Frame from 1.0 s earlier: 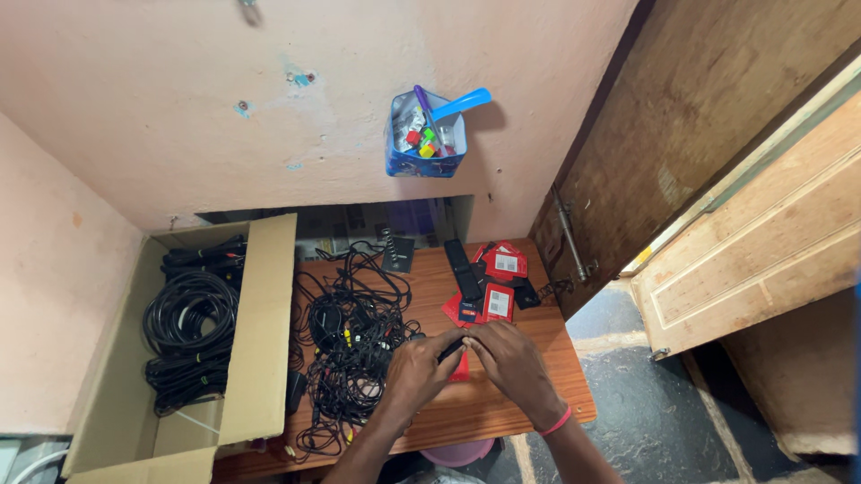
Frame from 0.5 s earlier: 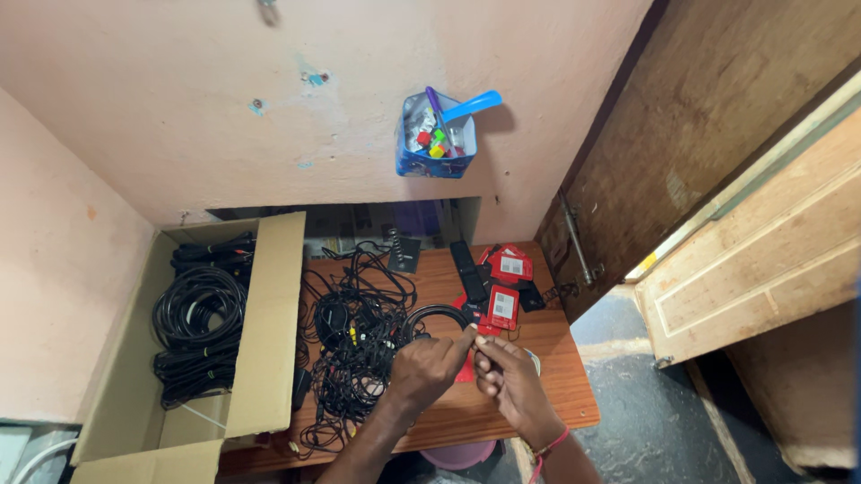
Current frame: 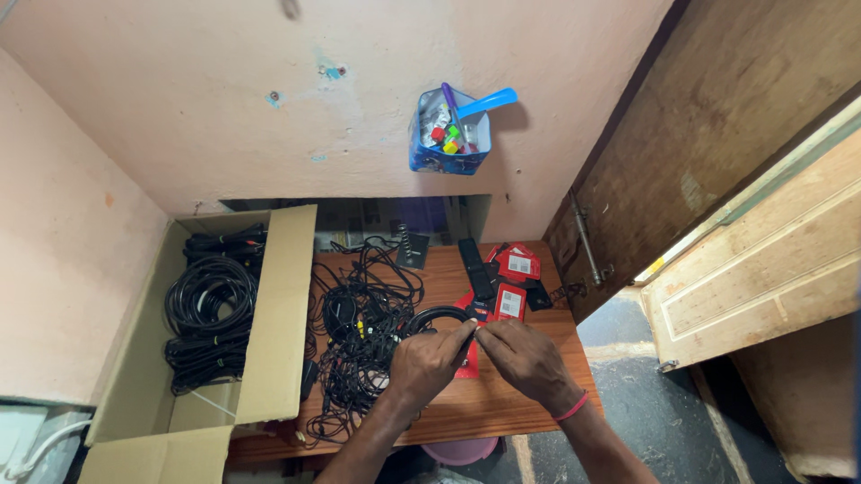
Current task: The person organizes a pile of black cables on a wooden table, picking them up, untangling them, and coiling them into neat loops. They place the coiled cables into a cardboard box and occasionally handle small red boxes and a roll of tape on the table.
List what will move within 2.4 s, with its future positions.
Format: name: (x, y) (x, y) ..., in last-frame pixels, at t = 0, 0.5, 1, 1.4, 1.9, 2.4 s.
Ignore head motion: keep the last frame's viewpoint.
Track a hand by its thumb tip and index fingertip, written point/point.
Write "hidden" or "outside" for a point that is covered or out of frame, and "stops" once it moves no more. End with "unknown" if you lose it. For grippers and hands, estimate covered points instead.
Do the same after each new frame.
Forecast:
right hand: (485, 345)/(480, 329) (493, 342)/(492, 320) (481, 339)/(475, 330) (470, 343)/(471, 327) (466, 349)/(473, 320) (473, 339)/(473, 320)

